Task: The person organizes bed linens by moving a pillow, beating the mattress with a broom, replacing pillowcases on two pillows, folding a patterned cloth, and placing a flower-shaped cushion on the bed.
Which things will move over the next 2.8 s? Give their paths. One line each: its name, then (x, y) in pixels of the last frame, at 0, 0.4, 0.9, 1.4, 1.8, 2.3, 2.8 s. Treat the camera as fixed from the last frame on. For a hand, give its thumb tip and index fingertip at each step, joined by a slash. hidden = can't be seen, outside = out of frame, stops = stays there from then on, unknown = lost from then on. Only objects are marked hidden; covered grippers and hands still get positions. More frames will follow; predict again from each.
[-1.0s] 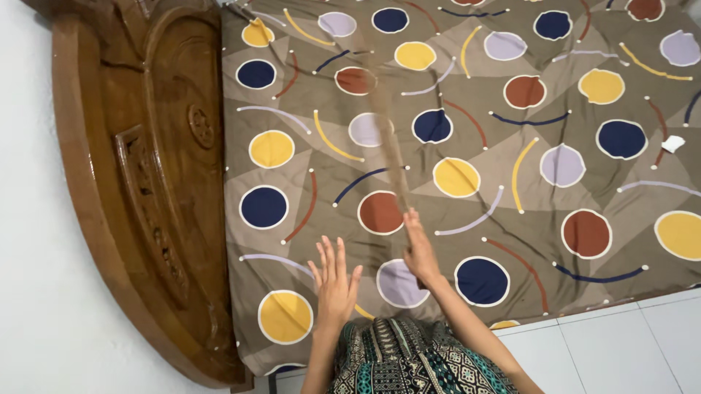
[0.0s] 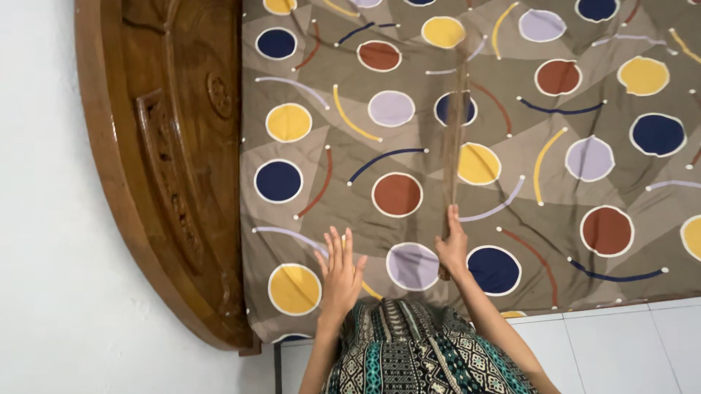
brown stick broom: (452, 159) (344, 190) (371, 181) (390, 151) (308, 152) (383, 135) (292, 148)
left hand: (364, 260)/(344, 232) (352, 262)/(332, 236) (349, 268)/(329, 242) (350, 252)/(331, 227) (327, 248)/(306, 226) (334, 242)/(314, 218) (327, 258)/(308, 233)
right hand: (438, 237)/(452, 205) (392, 263)/(375, 231) (405, 252)/(395, 221) (397, 217)/(399, 186) (346, 202)/(332, 173) (381, 194)/(388, 166) (339, 203)/(324, 177)

